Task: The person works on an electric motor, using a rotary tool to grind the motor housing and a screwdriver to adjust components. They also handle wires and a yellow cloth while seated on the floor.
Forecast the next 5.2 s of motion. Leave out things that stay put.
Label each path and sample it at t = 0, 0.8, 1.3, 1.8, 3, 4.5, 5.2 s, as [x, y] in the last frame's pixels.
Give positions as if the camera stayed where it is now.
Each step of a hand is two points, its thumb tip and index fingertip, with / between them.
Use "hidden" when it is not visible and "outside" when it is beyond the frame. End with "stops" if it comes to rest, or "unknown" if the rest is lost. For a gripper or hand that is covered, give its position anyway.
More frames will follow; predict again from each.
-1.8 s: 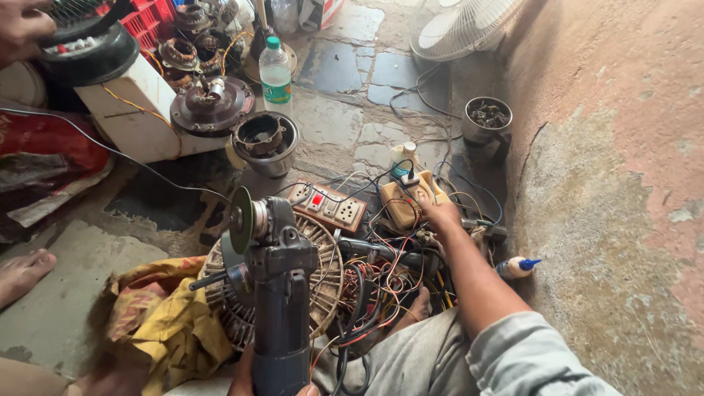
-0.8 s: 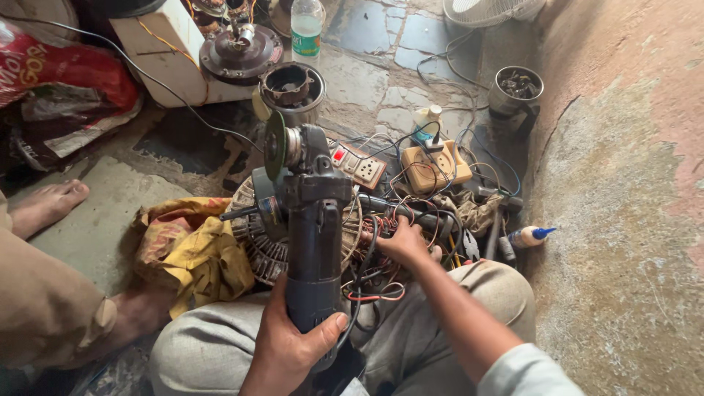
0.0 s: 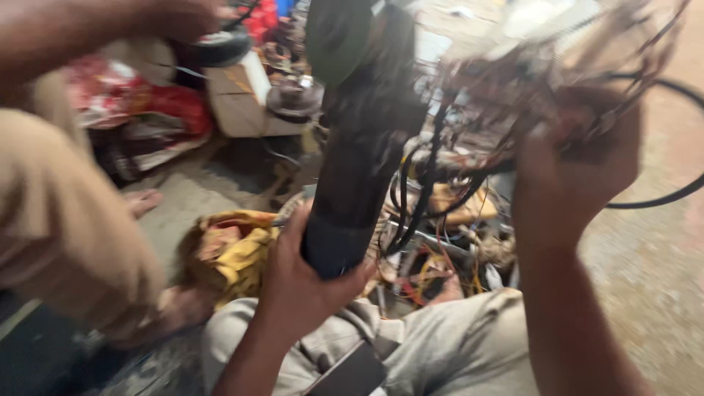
angle grinder: [357, 143] [216, 224] [215, 212] [222, 201] [209, 202] stops
tangled bundle of copper wires: [523, 105] [261, 181] [247, 189] [254, 205] stops
steel tubular socket wrench: hidden hidden hidden [407, 265] [407, 265] [395, 268] [372, 230]
left hand: [368, 263]/[336, 206] [228, 283]/[196, 266] [235, 248]/[211, 247] [239, 225]/[208, 216] [305, 205]/[300, 208] [299, 207]/[294, 214] [301, 208]/[297, 214]
right hand: [540, 128]/[562, 107] [250, 183]/[249, 178] [228, 195]/[239, 194] unknown

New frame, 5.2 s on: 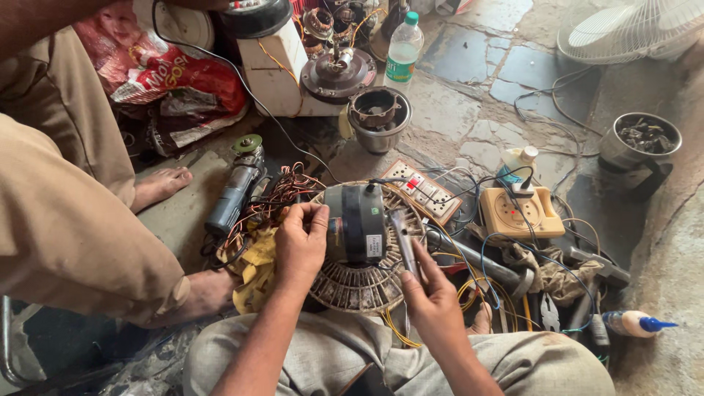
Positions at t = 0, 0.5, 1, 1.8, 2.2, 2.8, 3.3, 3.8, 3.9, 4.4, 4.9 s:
steel tubular socket wrench: [405, 246] [404, 243] [423, 242] [454, 251] [455, 281] [409, 323] stops
left hand: [326, 208]/[322, 213] [319, 207]/[317, 213] [305, 198]/[305, 214] [143, 333]/[141, 328] [183, 352]/[178, 342] [332, 237]/[330, 231] [329, 241]/[329, 236] [331, 242]/[333, 243] [329, 239]/[333, 241] [327, 231]/[334, 240] [322, 234]/[325, 243]
right hand: [412, 274]/[422, 242] [409, 277]/[421, 242] [416, 275]/[428, 245] [445, 268]/[445, 263] [441, 286]/[453, 282] [442, 264]/[438, 260] [411, 255]/[406, 252] [403, 256]/[402, 251] [403, 256]/[402, 251] [404, 255]/[403, 252] [408, 255]/[408, 251]

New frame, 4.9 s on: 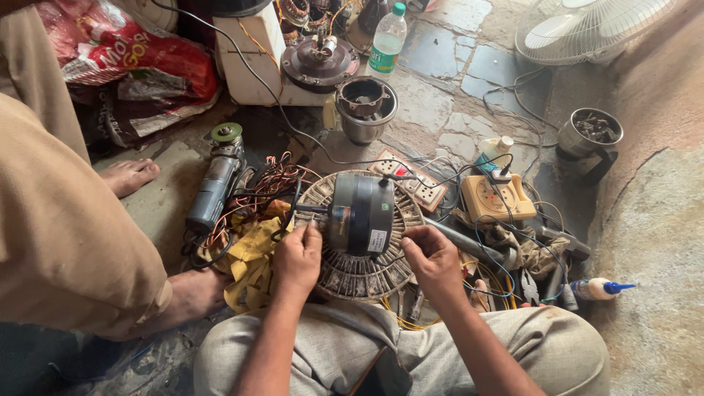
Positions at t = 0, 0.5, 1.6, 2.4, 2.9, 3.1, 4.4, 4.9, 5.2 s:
long thin motor bolt: hidden [302, 230] [328, 233] [348, 248] [352, 255] [355, 260] [376, 258] hidden hidden
left hand: [315, 225]/[316, 235] [280, 215]/[286, 228] [264, 220]/[281, 226] [300, 234]/[311, 238] [299, 241]/[311, 246] [303, 248]/[315, 253] [308, 219]/[333, 226] [333, 265]/[326, 263] [350, 174]/[327, 166]
right hand: [403, 241]/[402, 238] [399, 243]/[397, 238] [380, 232]/[380, 223] [394, 255]/[392, 252] [394, 262]/[396, 253] [401, 267]/[402, 269] [399, 261]/[379, 264] [444, 248]/[435, 245] [401, 196]/[397, 202]

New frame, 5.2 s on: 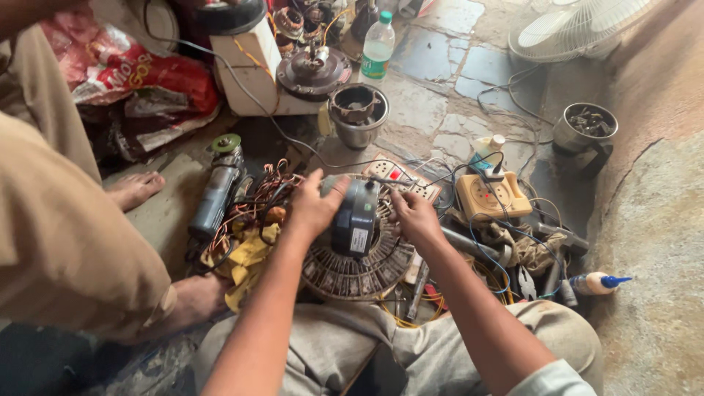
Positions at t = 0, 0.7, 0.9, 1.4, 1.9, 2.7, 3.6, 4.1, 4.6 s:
black electric motor: [352, 215] [343, 242] [343, 243] [346, 242] [344, 245] [345, 244] [359, 237] [363, 224] [357, 199]
left hand: [342, 177]/[322, 170] [345, 225]/[317, 196] [347, 229]/[317, 197] [349, 227]/[317, 197] [347, 232]/[314, 199] [349, 232]/[315, 200] [360, 228]/[323, 194] [320, 202]/[323, 190] [263, 215]/[268, 207]
right hand: [395, 197]/[392, 203] [380, 207]/[376, 221] [387, 207]/[385, 224] [386, 209]/[387, 211] [388, 207]/[385, 216] [387, 208]/[387, 207] [391, 194]/[392, 196] [395, 187]/[392, 187] [466, 199]/[461, 191]

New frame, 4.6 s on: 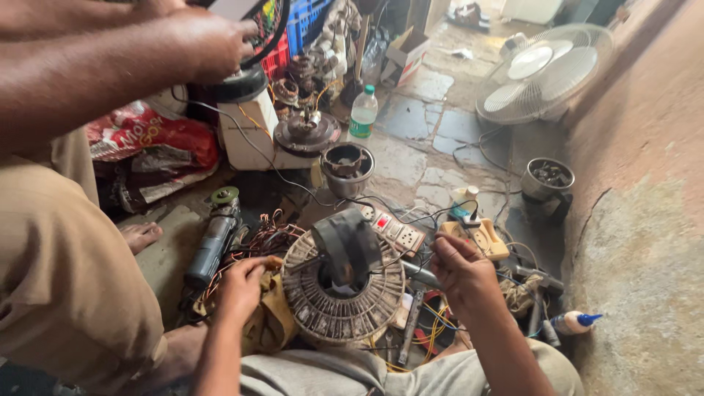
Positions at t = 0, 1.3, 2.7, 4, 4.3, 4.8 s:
black electric motor: [348, 246] [336, 219] [350, 262] stops
long thin motor bolt: [405, 255] hidden [397, 252] [388, 274] [392, 287] [399, 291]
left hand: [258, 264]/[262, 256] [304, 214]/[301, 198] [332, 275]/[350, 251] [349, 296]/[367, 276] [351, 306]/[371, 286] [353, 313]/[377, 288]
right hand: [446, 244]/[441, 237] [366, 216]/[365, 223] [427, 264]/[426, 263] [461, 284]/[445, 284] [450, 296]/[440, 283] [442, 290]/[435, 277]

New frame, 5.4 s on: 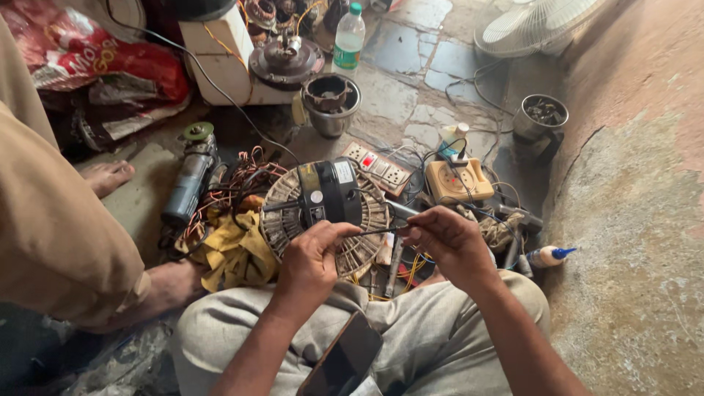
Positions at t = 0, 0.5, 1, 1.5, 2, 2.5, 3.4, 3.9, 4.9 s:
long thin motor bolt: [380, 230] [372, 237] [368, 232] [381, 235] [372, 233] [370, 237] [375, 265] hidden hidden
grey metal pipe: [403, 210] [403, 210] [403, 210] [403, 210] [403, 210] [403, 210] [403, 210] [403, 210] [423, 183]
left hand: [327, 249]/[355, 229] [340, 246]/[359, 237] [325, 246]/[346, 235] [323, 255]/[351, 233] [319, 252]/[343, 229] [320, 256]/[344, 232] [346, 269]/[348, 264] [134, 335]/[117, 323] [346, 182]/[324, 167]
right hand: [415, 232]/[413, 225] [415, 235]/[414, 230] [403, 233]/[407, 225] [412, 223]/[413, 246] [406, 221]/[396, 209] [399, 216]/[394, 239] [392, 265]/[399, 266] [471, 207]/[475, 204] [418, 222]/[421, 206]

